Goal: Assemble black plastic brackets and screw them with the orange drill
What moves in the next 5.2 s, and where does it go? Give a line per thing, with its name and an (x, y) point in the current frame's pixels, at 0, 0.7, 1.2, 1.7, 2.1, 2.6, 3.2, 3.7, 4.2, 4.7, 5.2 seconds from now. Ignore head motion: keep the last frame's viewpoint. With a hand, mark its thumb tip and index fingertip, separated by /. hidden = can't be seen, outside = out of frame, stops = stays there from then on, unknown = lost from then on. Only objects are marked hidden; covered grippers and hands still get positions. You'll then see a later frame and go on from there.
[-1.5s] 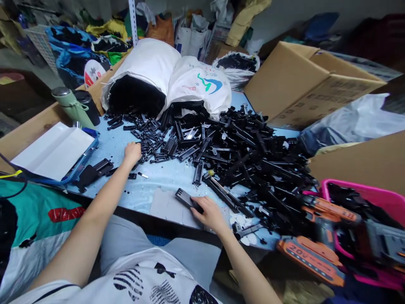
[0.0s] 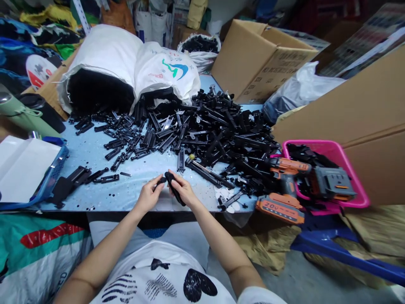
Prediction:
black plastic channel bracket: (175, 188) (168, 182) (167, 189) (156, 188) (154, 190) (152, 191) (159, 186) stops
short black plastic link: (160, 182) (159, 180) hidden hidden hidden hidden (151, 199) (151, 199) (153, 200) (151, 198) (155, 200)
long black plastic arm: hidden hidden (199, 133) (180, 195) (177, 196) (173, 193) (177, 184) (177, 184) (174, 187) (181, 188) (178, 190)
left hand: (162, 184)/(163, 175) (159, 183)/(163, 172) (161, 187)/(172, 183) (163, 190)/(167, 184) (171, 202)/(167, 185) (170, 199)/(167, 188) (167, 154)/(169, 154) (142, 187)/(138, 186) (147, 193)/(148, 188) (146, 188)/(147, 179) (162, 190)/(160, 183)
right hand: (171, 183)/(166, 172) (167, 185)/(164, 170) (194, 142)/(194, 141) (184, 192)/(186, 187) (180, 198)/(182, 192) (181, 195)/(184, 191) (174, 149)/(173, 150) (171, 174)/(173, 174) (173, 186)/(169, 181) (177, 192)/(170, 182) (176, 194)/(186, 188)

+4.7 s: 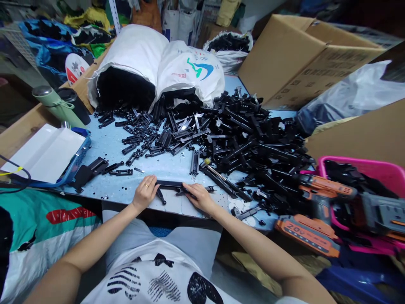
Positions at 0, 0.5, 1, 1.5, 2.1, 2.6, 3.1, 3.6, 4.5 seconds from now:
black plastic channel bracket: (169, 184) (171, 186) (178, 240) (165, 160) stops
long black plastic arm: (192, 191) (188, 192) (200, 251) (173, 163) hidden hidden hidden hidden hidden
black plastic channel bracket: (194, 163) (194, 163) (194, 163) (193, 163) (177, 184) (183, 183) (179, 185) (173, 192) (164, 187)
short black plastic link: hidden hidden hidden hidden (149, 165) (165, 179) (170, 177) hidden hidden
long black plastic arm: hidden hidden hidden hidden hidden hidden hidden (199, 123) (188, 198)
left hand: (157, 187)/(159, 178) (173, 191)/(171, 183) (165, 227)/(183, 229) (178, 164)/(171, 157) (152, 166)/(151, 160) (169, 179)/(172, 169) (171, 179)/(174, 167) (170, 194)/(180, 186) (176, 189)/(179, 187)
right hand: (187, 195)/(182, 184) (187, 197)/(197, 192) (202, 241)/(183, 229) (190, 156)/(193, 156) (175, 187)/(173, 177) (181, 176)/(176, 165) (178, 185)/(177, 169) (194, 133)/(202, 130) (188, 202)/(190, 198)

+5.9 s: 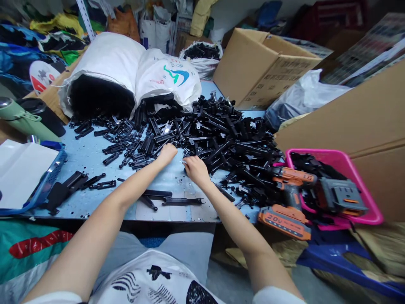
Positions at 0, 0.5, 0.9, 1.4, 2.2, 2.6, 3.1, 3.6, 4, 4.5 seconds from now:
black plastic channel bracket: (158, 194) (158, 194) (158, 194) (157, 194) (167, 266) (148, 195) (145, 174) stops
long black plastic arm: (183, 202) (183, 202) (183, 202) (183, 202) (186, 269) (156, 197) hidden hidden hidden hidden
black plastic channel bracket: hidden hidden hidden hidden hidden hidden (157, 148) (151, 190) (154, 184) (156, 186)
short black plastic link: (104, 185) (104, 185) (104, 185) (104, 185) (104, 185) (104, 185) (97, 183) (134, 184) (146, 186) (147, 186)
left hand: (173, 152)/(174, 154) (178, 152)/(179, 154) (138, 183)/(138, 185) (143, 194)/(145, 189) (151, 254)/(165, 249) (156, 210)/(155, 191) (118, 181)/(119, 174) (132, 185)/(135, 177) (146, 189)/(149, 180) (148, 191)/(152, 180)
right hand: (184, 164)/(183, 162) (184, 154)/(183, 155) (175, 177)/(174, 174) (173, 193)/(171, 192) (191, 257)/(180, 241) (146, 167)/(143, 165) (155, 157)/(156, 142) (155, 193)/(151, 183) (152, 188)/(148, 175) (154, 191)/(152, 174)

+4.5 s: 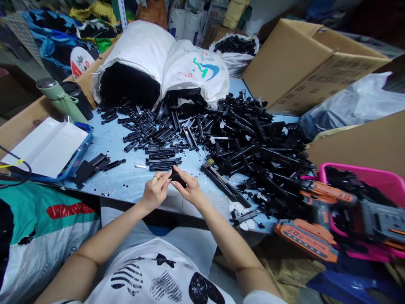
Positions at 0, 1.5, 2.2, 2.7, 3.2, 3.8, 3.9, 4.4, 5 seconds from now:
black plastic channel bracket: (178, 178) (189, 197) (170, 186) (166, 187) (174, 187) (174, 187) (174, 187) (176, 189) (177, 188)
short black plastic link: (168, 177) hidden hidden hidden (166, 194) (166, 194) (166, 194) (167, 194) hidden
long black plastic arm: hidden (223, 132) (194, 199) (195, 193) (198, 198) (198, 198) (198, 198) (198, 198) (194, 192)
left hand: (168, 182)/(173, 172) (183, 193)/(190, 188) (183, 194)/(183, 186) (181, 198)/(179, 187) (188, 150)/(189, 152) (155, 176)/(157, 176) (153, 179)/(156, 181) (160, 183)/(161, 186) (179, 197)/(182, 187)
right hand: (174, 183)/(173, 166) (217, 140)/(215, 140) (191, 203)/(193, 200) (192, 195)/(189, 192) (199, 177)/(200, 176) (193, 179)/(192, 178) (192, 187)/(191, 186) (192, 189)/(191, 188) (190, 193)/(186, 189)

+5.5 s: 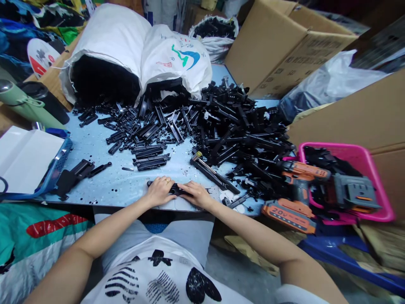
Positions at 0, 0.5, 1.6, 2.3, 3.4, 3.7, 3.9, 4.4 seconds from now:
black plastic channel bracket: (165, 186) (164, 187) (169, 249) (157, 190) (156, 166) stops
long black plastic arm: (181, 191) (180, 196) (164, 281) (161, 196) hidden hidden hidden hidden
black plastic channel bracket: hidden hidden hidden hidden (169, 182) (170, 194) (178, 182) (177, 181)
short black plastic link: (99, 169) (99, 169) (99, 169) (99, 169) (131, 170) (149, 177) (160, 181) (163, 176)
left hand: (176, 196)/(174, 184) (176, 195)/(173, 184) (147, 276)/(173, 227) (174, 205)/(163, 188) (130, 174)/(128, 174) (141, 186)/(149, 184) (161, 186)/(166, 176) (164, 182)/(167, 169)
right hand: (182, 195)/(177, 185) (183, 195)/(177, 185) (165, 207)/(160, 193) (151, 159)/(153, 146) (171, 183)/(164, 177) (167, 201)/(162, 187) (174, 182)/(170, 172) (174, 178)/(170, 164)

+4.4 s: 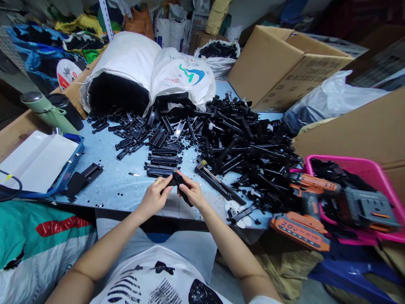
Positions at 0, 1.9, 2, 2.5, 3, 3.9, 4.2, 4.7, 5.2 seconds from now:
black plastic channel bracket: (182, 188) (167, 190) (166, 192) (163, 192) (161, 194) (164, 193) stops
short black plastic link: (170, 182) (162, 209) (162, 209) hidden hidden (156, 203) stops
long black plastic arm: hidden (186, 134) (185, 142) (185, 202) (182, 199) (184, 202) (191, 201) stops
small black plastic piece: hidden hidden hidden hidden hidden hidden hidden (398, 172) (296, 130)
left hand: (170, 187)/(174, 175) (162, 193)/(171, 186) (166, 193)/(172, 186) (178, 200)/(178, 190) (179, 205)/(176, 193) (143, 139)/(144, 139) (150, 140)/(151, 144) (171, 169)/(167, 169) (151, 146)/(150, 148)
right hand: (180, 185)/(176, 171) (187, 129)/(185, 131) (185, 139)/(183, 142) (187, 206)/(191, 201) (187, 202)/(189, 198) (185, 205)/(188, 200) (186, 190)/(185, 182) outside (291, 132)/(296, 127)

